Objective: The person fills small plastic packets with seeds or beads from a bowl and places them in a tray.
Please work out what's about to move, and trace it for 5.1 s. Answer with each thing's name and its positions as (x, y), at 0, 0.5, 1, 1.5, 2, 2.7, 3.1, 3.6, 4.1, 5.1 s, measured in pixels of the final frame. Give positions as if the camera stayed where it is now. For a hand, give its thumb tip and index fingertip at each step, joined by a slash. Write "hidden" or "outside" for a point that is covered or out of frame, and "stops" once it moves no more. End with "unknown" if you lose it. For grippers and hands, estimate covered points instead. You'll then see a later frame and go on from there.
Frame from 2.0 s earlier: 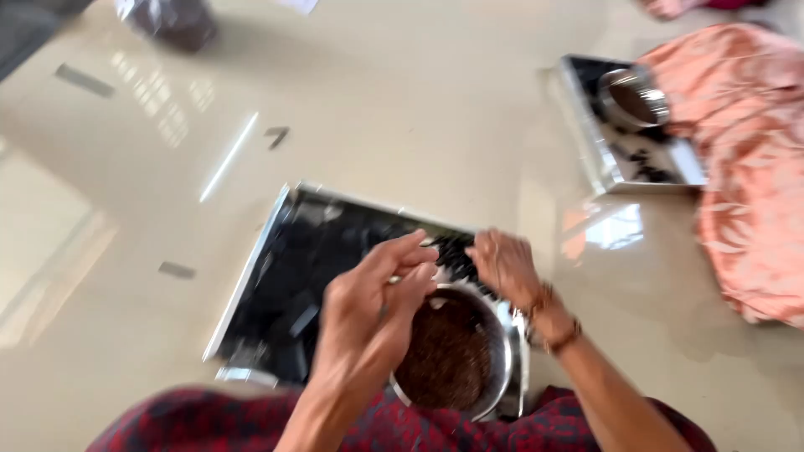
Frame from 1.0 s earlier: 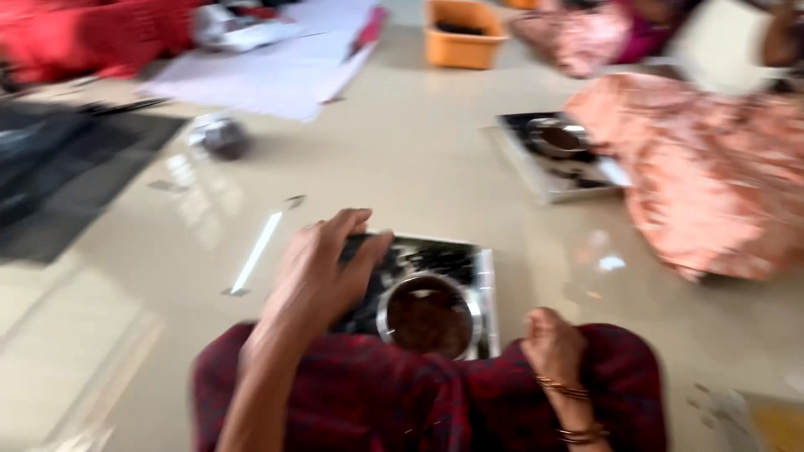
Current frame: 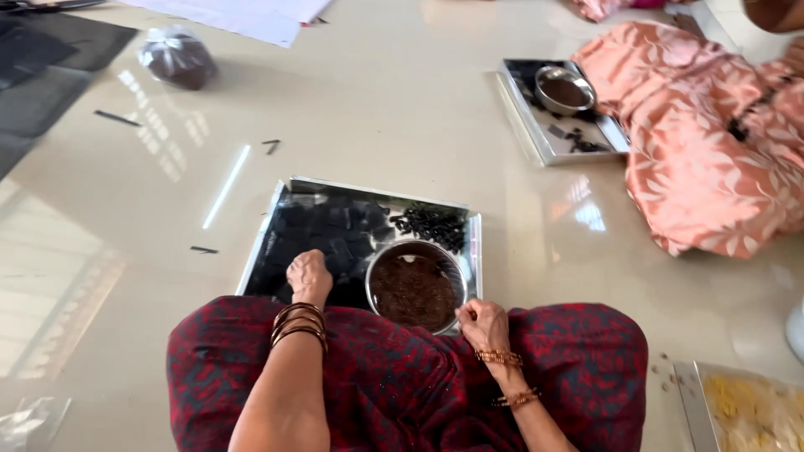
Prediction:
small black mesh square: hidden hidden (394, 275) (387, 268) (387, 260) (389, 269) (388, 275) (395, 274) (397, 271) (402, 273)
left hand: (319, 266)/(320, 262) (332, 263)/(331, 254) (384, 271)/(394, 263) (380, 264)/(383, 257) (386, 259)/(384, 261) (383, 270)/(390, 260) (386, 276)/(392, 263) (385, 266)/(389, 262) (387, 266)/(389, 260) (398, 266)/(397, 267)
right hand: (458, 309)/(464, 315) (431, 275)/(434, 279) (400, 277)/(394, 275) (391, 283)/(393, 255) (387, 278)/(390, 256) (385, 274)/(387, 263) (387, 271)/(386, 267) (402, 269)/(401, 272) (407, 268)/(407, 260) (407, 267)/(403, 267)

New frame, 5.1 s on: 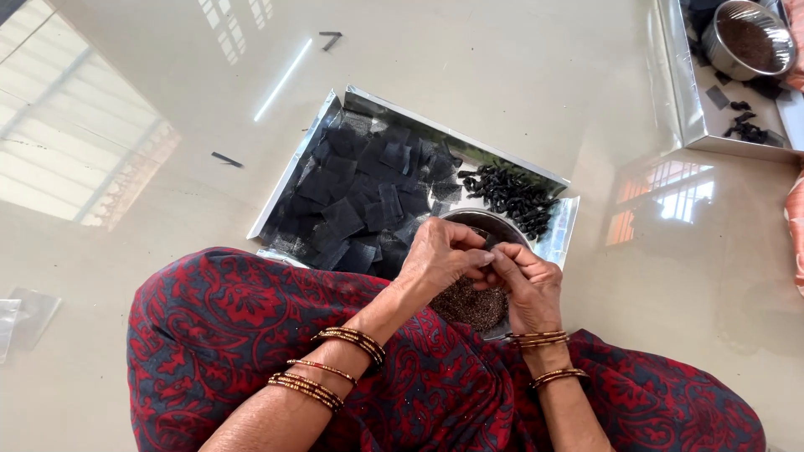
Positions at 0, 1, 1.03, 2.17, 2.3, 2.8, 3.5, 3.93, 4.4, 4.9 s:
left hand: (488, 252)/(484, 250) (474, 257)/(482, 246) (475, 257)/(482, 246) (484, 259)/(486, 241) (480, 254)/(483, 240) (477, 249)/(482, 245) (371, 203)/(374, 199) (373, 205)/(372, 196) (433, 213)/(423, 202) (415, 203)/(416, 201)
right hand: (497, 253)/(490, 249) (500, 258)/(488, 259) (501, 258)/(489, 259) (541, 243)/(519, 249) (553, 245)/(516, 252) (539, 246)/(508, 252) (513, 255)/(503, 264) (515, 263)/(505, 271) (508, 259)/(499, 267) (508, 260)/(500, 268)

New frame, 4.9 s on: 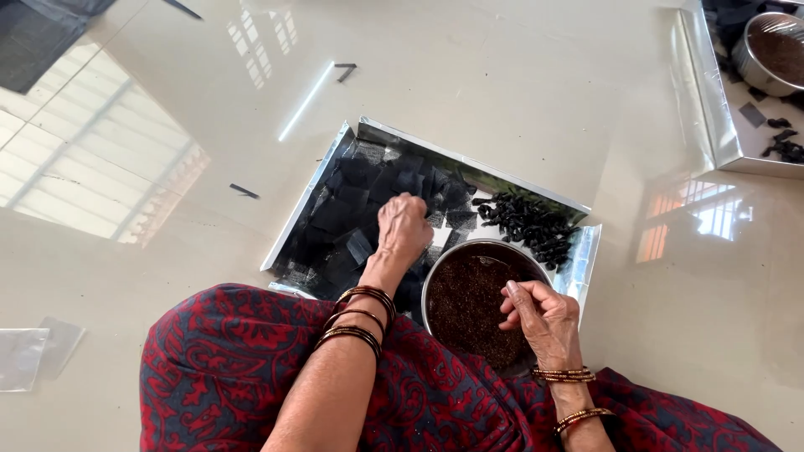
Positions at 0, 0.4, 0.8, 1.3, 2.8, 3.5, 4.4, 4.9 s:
small black mesh square: hidden hidden hidden hidden (385, 208) (475, 271) stops
left hand: (417, 224)/(419, 222) (397, 209)/(397, 209) (365, 188)/(379, 194) (416, 209)/(415, 195) (383, 191)/(383, 199) (457, 265)/(458, 275) (463, 286)/(469, 277) (463, 284)/(472, 276)
right hand: (511, 285)/(503, 293) (513, 287)/(506, 297) (512, 288)/(504, 297) (505, 289)/(497, 298) (505, 284)/(495, 292) (492, 281)/(485, 281) (539, 271)/(505, 277) (500, 279)/(497, 280)

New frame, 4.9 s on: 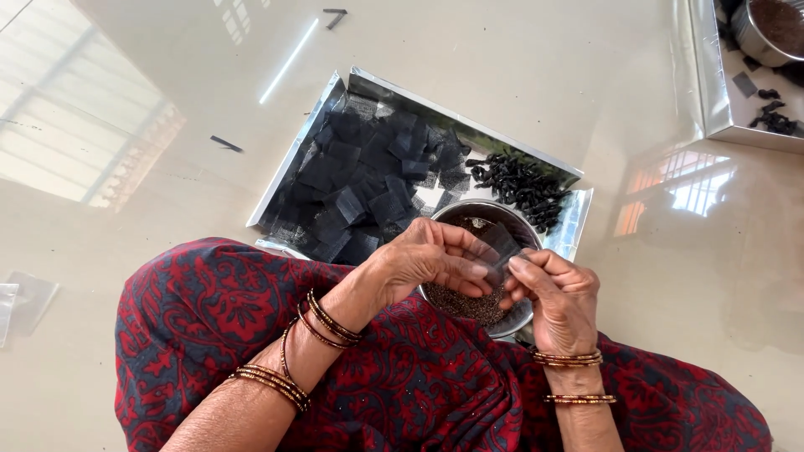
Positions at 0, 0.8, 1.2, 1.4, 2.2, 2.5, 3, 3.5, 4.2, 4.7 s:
small black mesh square: (495, 254) (477, 251) (481, 269) (473, 269) (491, 276) (486, 272) (486, 270) (486, 264) (484, 268) (485, 270)
left hand: (481, 266)/(489, 258) (460, 252)/(466, 250) (470, 268)/(475, 267) (471, 276)/(477, 273) (476, 270)/(483, 270) (473, 272)/(481, 272) (472, 269)/(479, 269) (474, 262)/(480, 264) (468, 260)/(470, 262) (472, 259)/(473, 258)
right hand: (519, 262)/(514, 263) (473, 284)/(479, 290) (499, 264)/(501, 262) (485, 273)/(484, 269) (516, 262)/(509, 258) (511, 259)/(506, 253) (503, 260)/(502, 252) (498, 269)/(491, 267) (501, 271)/(497, 267) (506, 271)/(501, 262)

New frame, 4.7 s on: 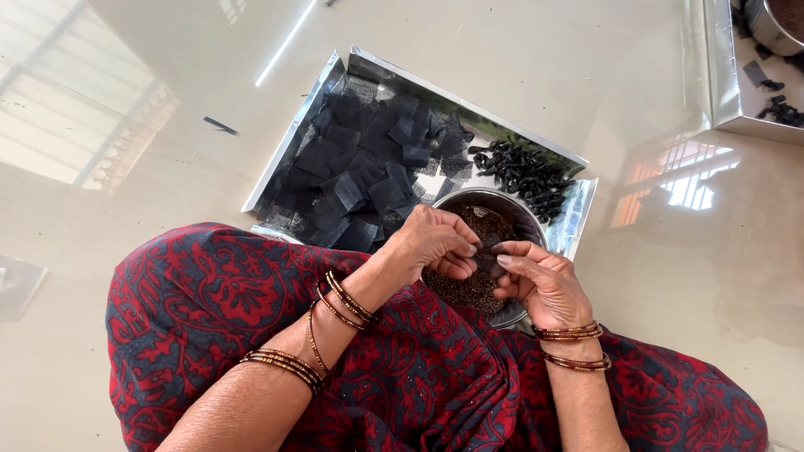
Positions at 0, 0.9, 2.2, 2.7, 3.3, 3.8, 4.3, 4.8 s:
left hand: (473, 246)/(474, 245) (469, 250)/(472, 249) (479, 270)/(481, 244) (488, 261)/(490, 243) (485, 254)/(484, 246) (478, 251)/(483, 242) (480, 258)/(481, 249) (474, 254)/(479, 245)
right hand: (507, 259)/(502, 250) (502, 261)/(497, 253) (510, 258)/(505, 248) (512, 258)/(504, 248) (500, 262)/(494, 252) (499, 260)/(493, 249) (487, 269)/(486, 249) (489, 265)/(486, 243)

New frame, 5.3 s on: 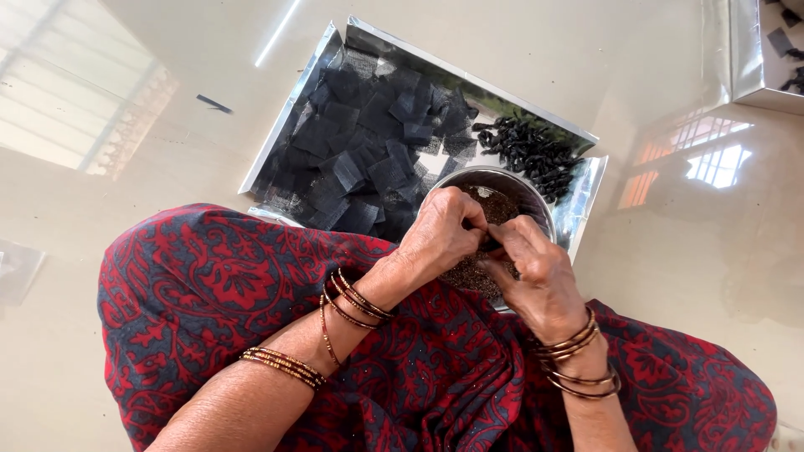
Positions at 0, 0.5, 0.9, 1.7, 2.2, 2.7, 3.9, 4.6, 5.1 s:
small black mesh square: (487, 239) (492, 236) (493, 237) (490, 237) (498, 229) (497, 228) (510, 243) (515, 256) (511, 267)
left hand: (478, 231)/(481, 226) (485, 236)/(485, 231) (482, 238)/(478, 238) (484, 228)/(479, 229) (497, 219)/(489, 229) (498, 216)/(490, 226) (511, 247)/(514, 234) (513, 236)/(511, 239) (515, 252)/(507, 251)
right hand: (484, 266)/(485, 229) (503, 243)/(494, 228) (502, 238)/(502, 228) (497, 241)/(493, 232) (494, 239)/(491, 211) (487, 239)/(489, 221) (521, 238)/(517, 239) (510, 282)/(513, 250) (513, 294)/(507, 254)

